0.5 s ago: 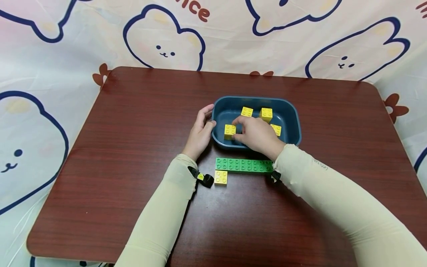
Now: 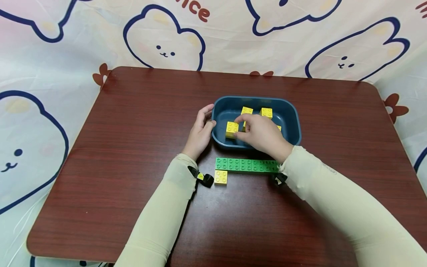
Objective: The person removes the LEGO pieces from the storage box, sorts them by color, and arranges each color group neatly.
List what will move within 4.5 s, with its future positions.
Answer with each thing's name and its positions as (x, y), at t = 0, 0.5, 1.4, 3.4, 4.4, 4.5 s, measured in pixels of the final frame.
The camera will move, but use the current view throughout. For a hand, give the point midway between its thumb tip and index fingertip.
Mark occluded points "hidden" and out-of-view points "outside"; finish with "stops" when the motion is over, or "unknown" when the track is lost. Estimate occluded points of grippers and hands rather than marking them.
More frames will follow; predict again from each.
yellow LEGO brick: (232, 130) (235, 135) (237, 176) stops
right hand: (229, 130) (235, 136) (236, 178) (231, 181) (241, 168) (243, 165)

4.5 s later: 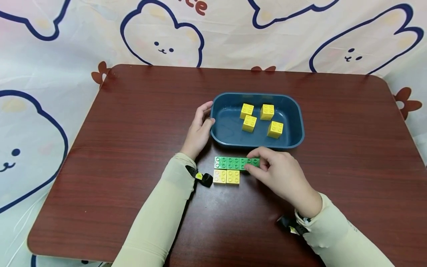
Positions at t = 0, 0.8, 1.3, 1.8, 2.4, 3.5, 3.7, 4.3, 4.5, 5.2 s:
yellow LEGO brick: (249, 124) (249, 124) (249, 124) (249, 124) (249, 123) (249, 127) (251, 128) (253, 144) (253, 156) (252, 181)
right hand: (243, 164) (254, 148) (256, 134) (251, 125) (249, 123) (249, 126) (250, 128) (254, 146) (256, 158) (253, 182)

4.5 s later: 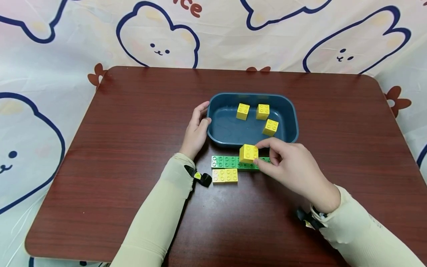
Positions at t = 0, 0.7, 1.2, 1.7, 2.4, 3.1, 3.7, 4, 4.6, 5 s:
yellow LEGO brick: (248, 154) (247, 179) (244, 179) (243, 178) stops
right hand: (251, 157) (249, 180) (244, 181) (243, 180) (243, 178) (242, 177) (251, 169) (262, 157) (272, 138) (274, 129)

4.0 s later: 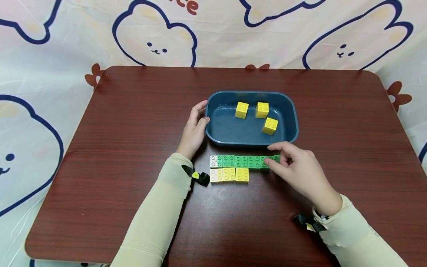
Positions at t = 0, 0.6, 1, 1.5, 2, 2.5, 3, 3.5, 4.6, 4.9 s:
yellow LEGO brick: (270, 126) (270, 126) (270, 126) (269, 126) (270, 126) (271, 126) (272, 122) (274, 126) (261, 171) (259, 177)
right hand: (262, 157) (271, 137) (274, 127) (272, 126) (270, 126) (272, 126) (274, 122) (276, 126) (264, 172) (262, 179)

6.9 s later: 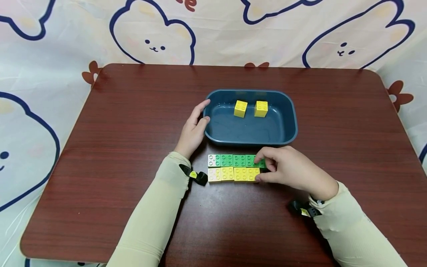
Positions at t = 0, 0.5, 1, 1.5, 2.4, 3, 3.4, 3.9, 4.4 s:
right hand: (251, 172) (254, 154) (260, 142) (265, 129) (263, 108) (260, 106) (261, 106) (258, 109) (260, 110)

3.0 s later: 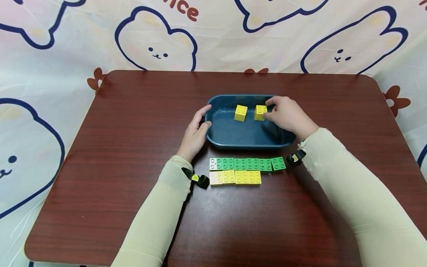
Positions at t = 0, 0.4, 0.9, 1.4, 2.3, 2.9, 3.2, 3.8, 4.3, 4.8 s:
yellow LEGO brick: (260, 113) (260, 113) (258, 115) (258, 114) (270, 141) (273, 156) (270, 166) (274, 177) (269, 180) (268, 179)
right hand: (260, 110) (261, 110) (258, 114) (259, 114) (273, 143) (275, 160) (274, 169) (275, 180) (270, 182) (269, 181)

